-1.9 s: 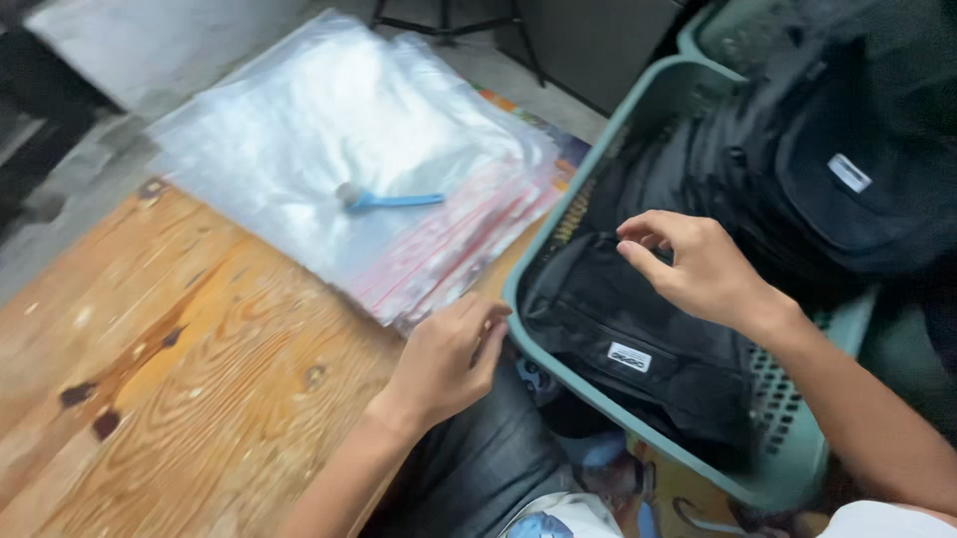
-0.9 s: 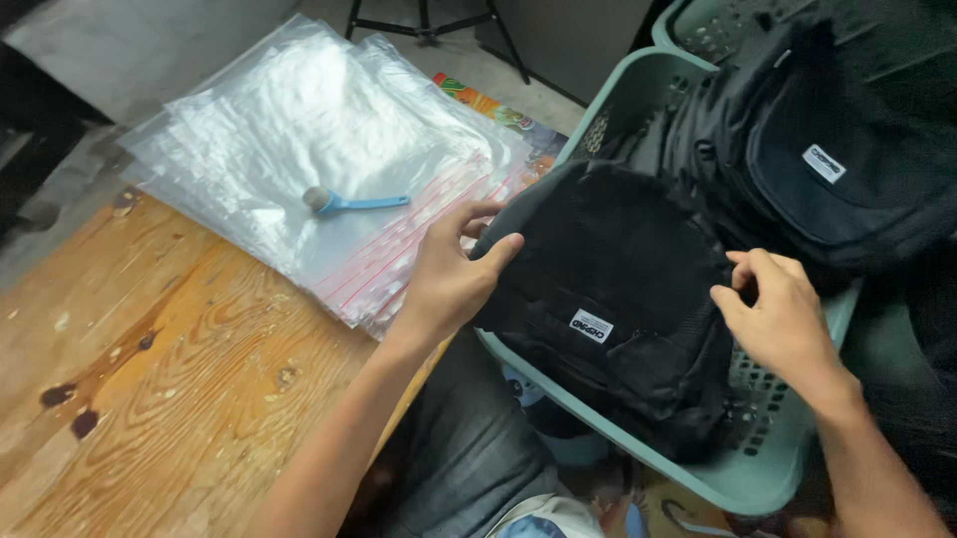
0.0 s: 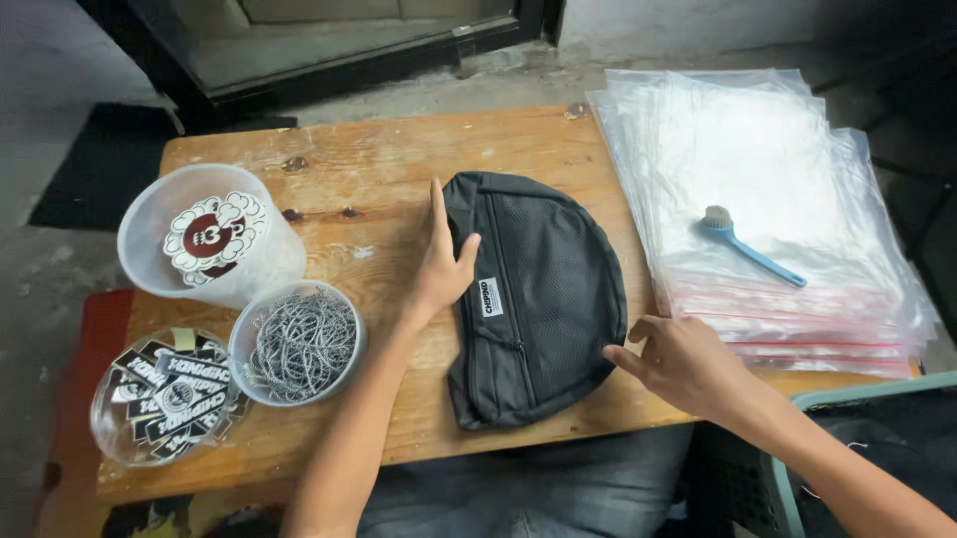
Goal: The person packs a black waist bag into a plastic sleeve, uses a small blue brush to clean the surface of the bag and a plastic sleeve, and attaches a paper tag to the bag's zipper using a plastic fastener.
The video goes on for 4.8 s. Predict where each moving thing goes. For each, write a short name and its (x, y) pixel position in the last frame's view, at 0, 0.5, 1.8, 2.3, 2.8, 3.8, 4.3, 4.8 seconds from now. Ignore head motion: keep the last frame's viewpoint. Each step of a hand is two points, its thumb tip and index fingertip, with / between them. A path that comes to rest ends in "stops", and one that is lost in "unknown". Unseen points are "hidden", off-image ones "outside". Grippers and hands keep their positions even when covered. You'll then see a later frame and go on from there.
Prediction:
small blue brush: (748, 250) (740, 238) (517, 186) (556, 224) (596, 219) (550, 322) (526, 232) (496, 228)
left hand: (473, 232)/(434, 178) (487, 255)/(464, 210) (461, 241)/(458, 220) (474, 241)/(472, 215) (495, 269)/(490, 237) (493, 270)/(499, 238) (481, 272)/(461, 258) (465, 266)/(463, 250)
right hand: (608, 349)/(633, 346) (761, 259)/(761, 249) (523, 193)/(518, 182) (560, 232)/(555, 221) (605, 231)/(597, 219) (565, 335)/(557, 326) (540, 244)/(532, 235) (502, 237)/(499, 226)

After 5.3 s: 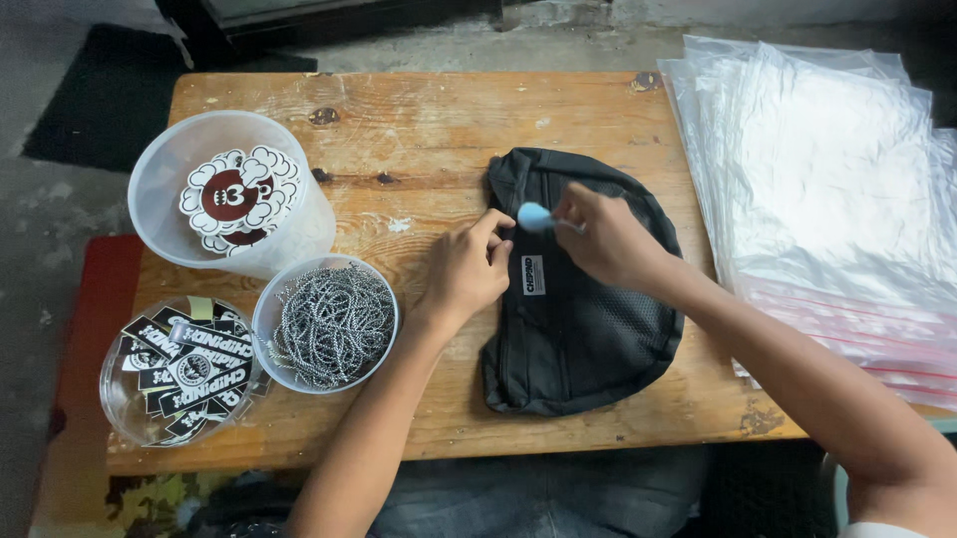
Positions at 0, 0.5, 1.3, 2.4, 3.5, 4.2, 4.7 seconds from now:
black waist bag: (580, 290) (583, 276) (591, 295) (591, 291) (590, 298) (606, 244) (589, 288)
small blue brush: (555, 223) (579, 307) (650, 385) (567, 182) (658, 395) (744, 89) (570, 217)
left hand: (506, 244)/(512, 229) (519, 252)/(517, 227) (576, 299)/(582, 267) (555, 280)/(543, 250) (561, 295)/(554, 254) (530, 244)/(519, 245) (522, 230)/(521, 200)
right hand: (559, 231)/(557, 220) (591, 323)/(583, 313) (669, 397)/(651, 376) (572, 192)/(568, 177) (673, 376)/(678, 372) (694, 122)/(723, 95) (590, 221)/(585, 208)

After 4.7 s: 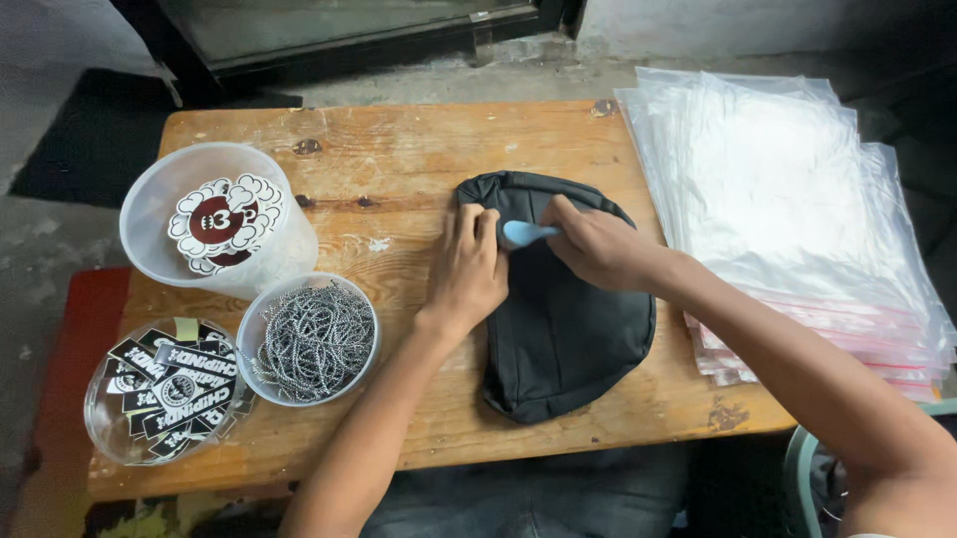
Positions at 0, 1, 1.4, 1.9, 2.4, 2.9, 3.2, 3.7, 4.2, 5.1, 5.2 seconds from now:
small blue brush: (538, 233) (537, 266) (554, 277) (584, 283) (577, 368) (594, 391) (585, 422) (567, 284) (546, 187) (546, 321) (563, 390)
left hand: (495, 248)/(493, 220) (497, 259)/(495, 232) (494, 258)/(498, 232) (525, 277)/(542, 249) (527, 281)/(542, 256) (538, 293)/(542, 257) (543, 296)/(543, 258) (519, 277)/(511, 244) (506, 269)/(501, 245) stops
right hand: (556, 237)/(551, 225) (545, 275)/(535, 270) (563, 306)/(553, 287) (594, 305)/(587, 286) (595, 368)/(586, 369) (613, 384)/(598, 387) (600, 423)/(594, 421) (577, 286)/(566, 281) (556, 196)/(547, 181) (558, 334)/(544, 326) (574, 389)/(565, 390)

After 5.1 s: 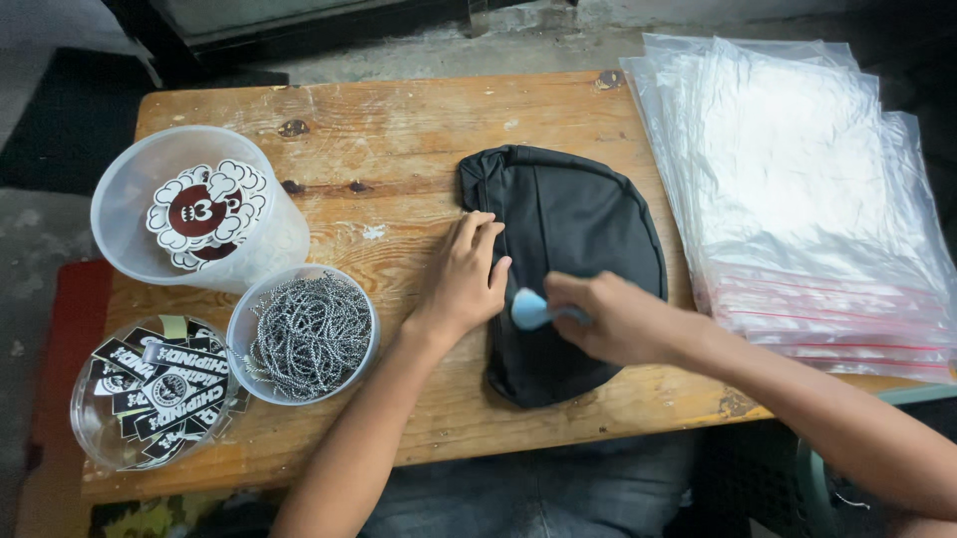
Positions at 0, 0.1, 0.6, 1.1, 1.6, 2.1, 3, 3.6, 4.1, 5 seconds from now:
small blue brush: (550, 311) (569, 383) (613, 201) (590, 174) (589, 179) (673, 384) (607, 320) (561, 183) (561, 178) (568, 387)
left hand: (506, 259)/(502, 227) (506, 261)/(503, 230) (543, 290)/(552, 238) (544, 291)/(558, 251) (545, 292)/(557, 249) (543, 292)/(557, 251) (542, 295)/(550, 243) (537, 301)/(526, 240) (536, 300)/(524, 243) (509, 271)/(534, 241)
right hand: (563, 325)/(548, 316) (580, 382)/(571, 383) (616, 213)/(616, 201) (592, 184)/(595, 171) (596, 186)/(583, 173) (696, 384)/(677, 370) (622, 344)/(618, 323) (567, 195)/(568, 179) (568, 185)/(564, 174) (578, 389)/(566, 379)

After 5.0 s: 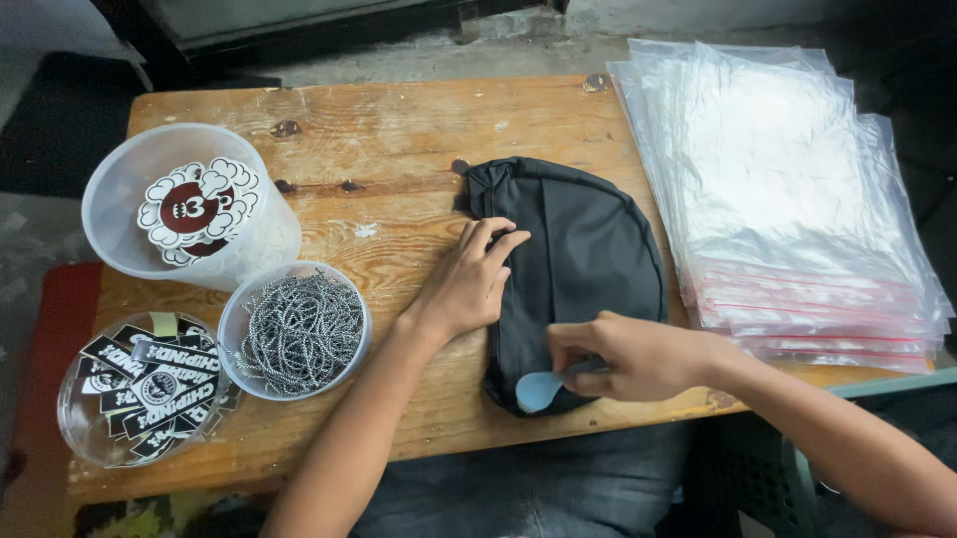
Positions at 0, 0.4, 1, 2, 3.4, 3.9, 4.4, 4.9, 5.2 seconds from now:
black waist bag: (565, 281) (569, 291) (568, 288) (559, 288) (571, 285) (561, 277) (584, 284) stops
small blue brush: (559, 381) (542, 193) (595, 415) (612, 278) (695, 327) (696, 342) (621, 406) (677, 276) (671, 200)
left hand: (501, 269)/(525, 239) (506, 275)/(494, 246) (506, 273)/(503, 240) (538, 306)/(556, 281) (645, 375)/(611, 362) (610, 389)/(601, 359) (632, 328)/(613, 344) (628, 376)/(615, 377) (639, 389)/(612, 392)
right hand: (569, 382)/(558, 373) (543, 206)/(547, 195) (617, 424)/(606, 416) (624, 297)/(616, 283) (706, 340)/(704, 329) (708, 361)/(703, 348) (627, 427)/(632, 425) (678, 283)/(690, 291) (680, 212)/(683, 209)

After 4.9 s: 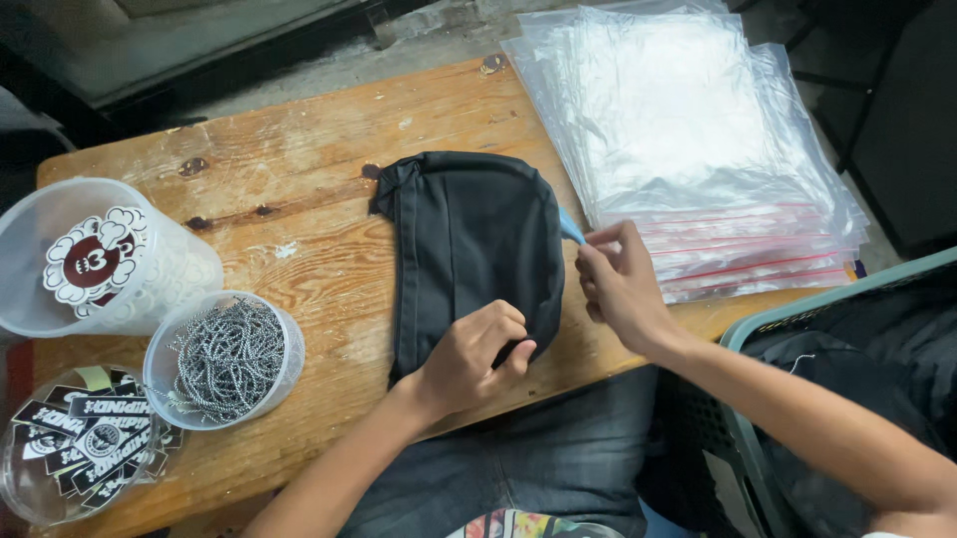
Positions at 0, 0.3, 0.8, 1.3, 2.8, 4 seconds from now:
black waist bag: (471, 263) (480, 265) (474, 258) (470, 296) (468, 280) (468, 288)
small blue brush: (577, 236) (557, 164) (609, 295) (586, 171) (544, 317) (550, 318)
left hand: (530, 341)/(521, 345) (545, 352)/(523, 359) (547, 339)/(527, 348) (514, 209)/(528, 196) (379, 350)/(429, 311) (380, 352)/(428, 319)
right hand: (578, 243)/(592, 248) (568, 174)/(571, 171) (619, 304)/(624, 307) (598, 179)/(598, 174) (566, 321)/(559, 307) (583, 326)/(573, 311)

